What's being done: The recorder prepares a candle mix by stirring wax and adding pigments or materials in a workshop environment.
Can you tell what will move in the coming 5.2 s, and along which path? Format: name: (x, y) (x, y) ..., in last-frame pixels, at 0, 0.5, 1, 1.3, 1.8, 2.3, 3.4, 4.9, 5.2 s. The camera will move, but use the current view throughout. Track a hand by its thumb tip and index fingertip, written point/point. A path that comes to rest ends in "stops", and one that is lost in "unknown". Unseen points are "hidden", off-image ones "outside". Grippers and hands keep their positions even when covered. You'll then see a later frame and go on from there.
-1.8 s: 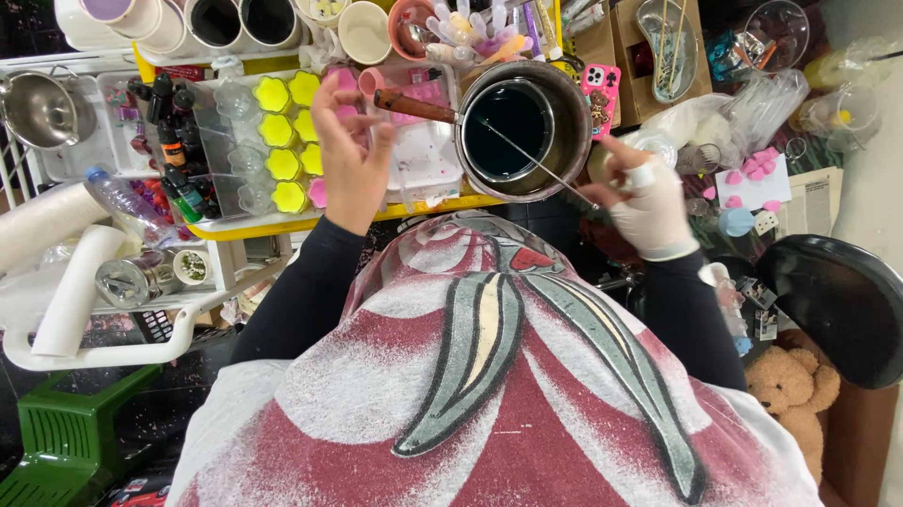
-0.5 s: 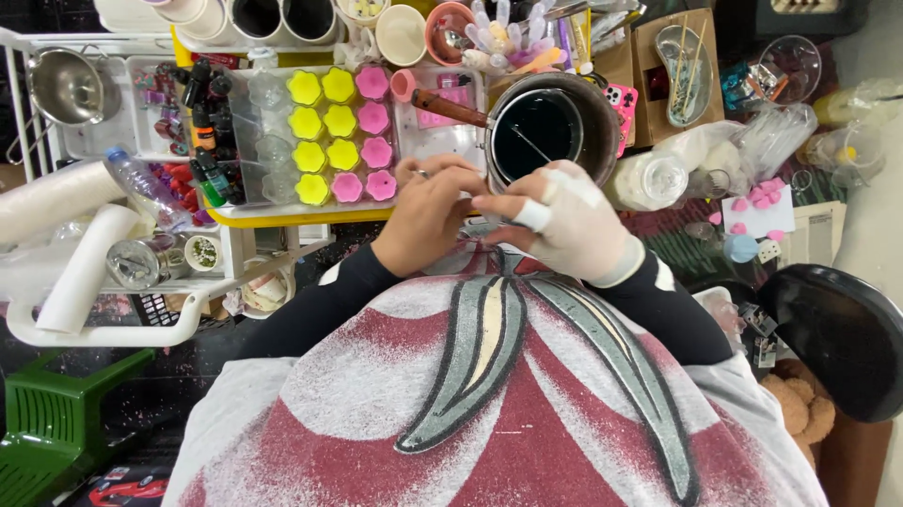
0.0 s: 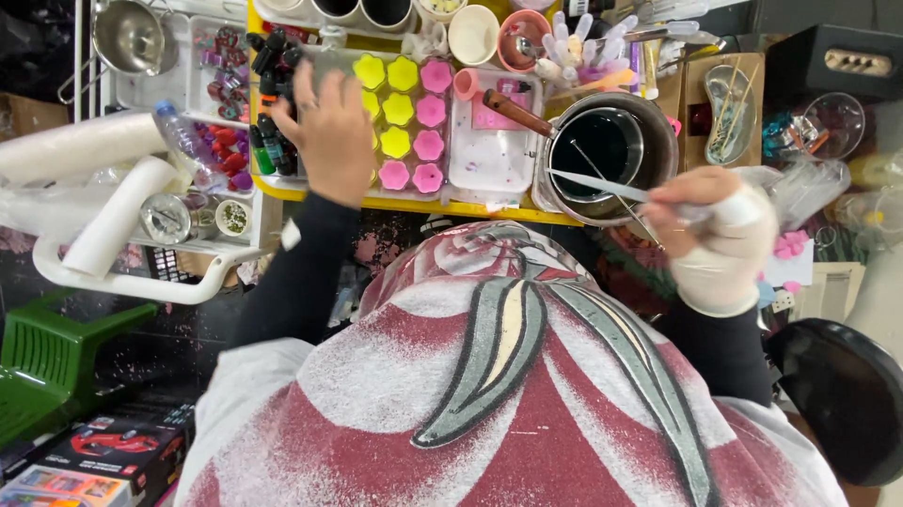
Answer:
clear plastic pipette: (632, 193) (676, 204) (668, 186) (669, 206) (655, 191) (621, 172) (618, 173) (636, 183) (632, 189)
clear flower-shaped candle cup: (330, 87) (342, 86) (353, 86) (451, 158) (520, 201) (514, 203) (519, 201) (565, 189) (562, 192)
left hand: (359, 107)/(358, 85) (300, 73)/(292, 33) (349, 104)/(334, 77) (460, 178)/(429, 133) (512, 220)/(501, 173) (507, 219)/(495, 172) (512, 222)/(503, 169) (550, 209)/(546, 157) (549, 214)/(544, 159)
right hand: (645, 209)/(662, 206) (721, 210)/(733, 214) (703, 205)/(719, 203) (713, 229)/(730, 206) (686, 198)/(698, 196) (647, 181)/(646, 174) (647, 182)/(643, 158) (681, 186)/(687, 179) (670, 189)/(669, 177)

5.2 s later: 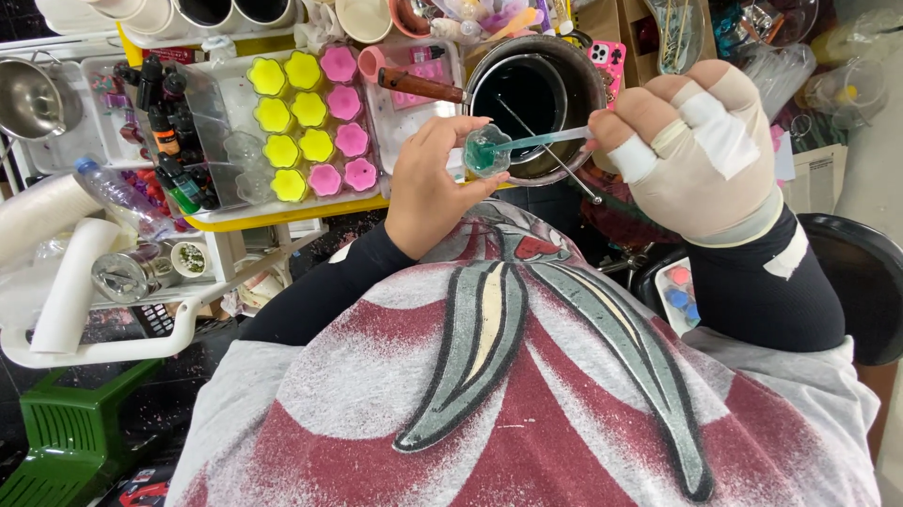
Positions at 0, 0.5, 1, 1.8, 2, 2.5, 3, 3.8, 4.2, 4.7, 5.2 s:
clear plastic pipette: (567, 135) (575, 109) (553, 109) (552, 119) (553, 118) (554, 118) (554, 120) (560, 113) (560, 111) (610, 93) (584, 126)
clear flower-shaped candle cup: (487, 151) (465, 150) (456, 153) (464, 154) (465, 156) (467, 156) (468, 156) (470, 157) (471, 156) (486, 138) (505, 140)
left hand: (500, 178)/(483, 121) (481, 176)/(460, 123) (473, 178)/(448, 125) (479, 180)/(458, 125) (481, 181)/(458, 125) (482, 184)/(460, 126) (484, 183)/(462, 128) (486, 183)/(464, 128) (486, 183)/(466, 127) (503, 166)/(483, 108) (518, 171)/(503, 111)
right hand: (607, 129)/(600, 116) (624, 98)/(622, 105) (584, 112)/(580, 101) (578, 120)/(573, 94) (575, 118)/(579, 93) (594, 109)/(598, 93) (587, 117)/(563, 89) (596, 108)/(592, 92) (595, 108)/(590, 86) (688, 113)/(672, 97) (647, 120)/(633, 102)

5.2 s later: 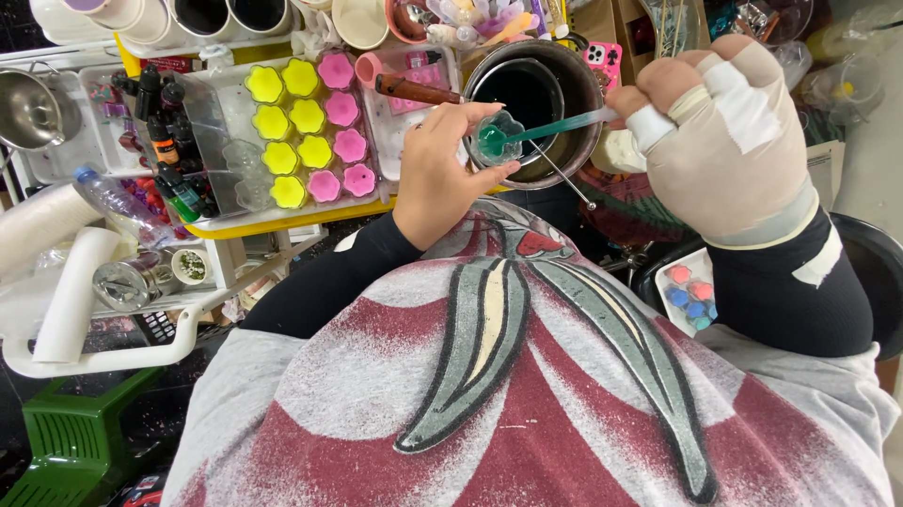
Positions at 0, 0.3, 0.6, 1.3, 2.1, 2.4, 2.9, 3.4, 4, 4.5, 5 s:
clear plastic pipette: (576, 123) (570, 126) (574, 120) (549, 113) (550, 111) (570, 96) (573, 113) (563, 122) (562, 109) (545, 113) (548, 113)
clear flower-shaped candle cup: (498, 138) (496, 139) (491, 138) (435, 137) (443, 142) (458, 143) (487, 137) (485, 139) (448, 139) stops
left hand: (512, 168)/(496, 109) (510, 169)/(493, 109) (506, 166)/(486, 108) (459, 158)/(421, 109) (466, 164)/(433, 111) (478, 167)/(449, 113) (502, 162)/(478, 110) (501, 164)/(477, 112) (471, 161)/(437, 111) stops
right hand: (638, 115)/(624, 97) (623, 116)/(609, 102) (627, 112)/(626, 104) (582, 105)/(581, 94) (582, 104)/(578, 77) (633, 95)/(621, 79) (647, 114)/(630, 95) (614, 105)/(602, 103) (605, 96)/(613, 102) (577, 108)/(575, 92) (572, 109)/(577, 88)

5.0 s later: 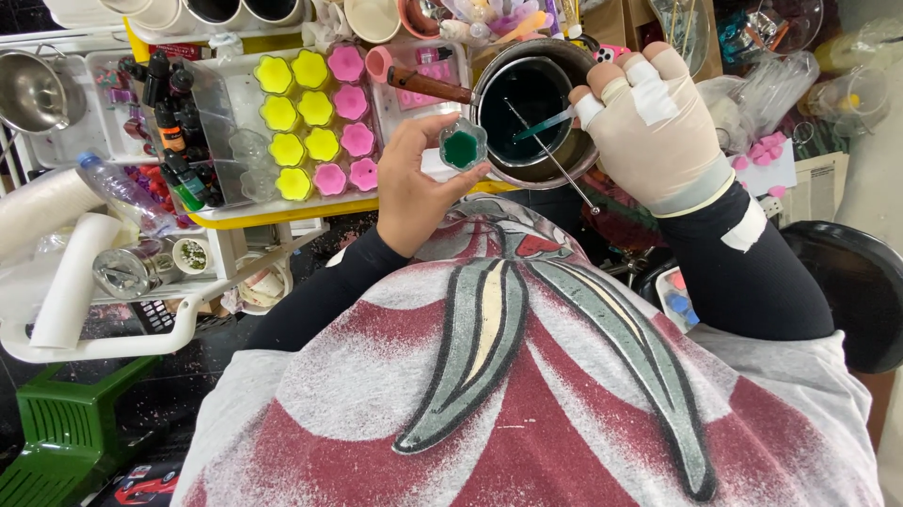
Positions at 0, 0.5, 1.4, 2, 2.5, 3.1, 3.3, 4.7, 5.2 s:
clear plastic pipette: (560, 117) (585, 95) (571, 133) (567, 113) stops
clear flower-shaped candle cup: (463, 145) (472, 145) (495, 146) (454, 142) (454, 142) (457, 141) (460, 142) (469, 146) (469, 145)
left hand: (483, 168)/(452, 115) (491, 169)/(465, 119) (512, 174)/(492, 119) (479, 161)/(444, 112) (479, 163)/(444, 113) (481, 164)/(446, 112) (482, 165)/(450, 112) (488, 170)/(459, 117) (488, 168)/(459, 116)
right hand: (584, 113)/(590, 92) (638, 107)/(634, 89) (623, 123)/(620, 117) (611, 108)/(611, 107) (596, 104)/(601, 97) (595, 107)/(595, 86) (597, 109)/(591, 78) (615, 112)/(616, 105) (606, 115)/(604, 104)

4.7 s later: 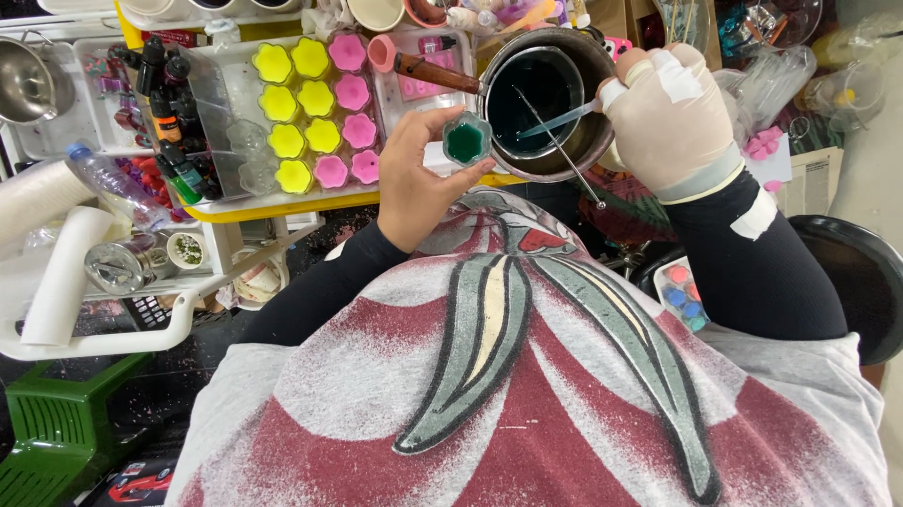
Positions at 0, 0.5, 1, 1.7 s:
right hand: (616, 106)/(617, 99) (606, 109)/(605, 98) (604, 116)/(592, 91) (610, 122)/(589, 77)

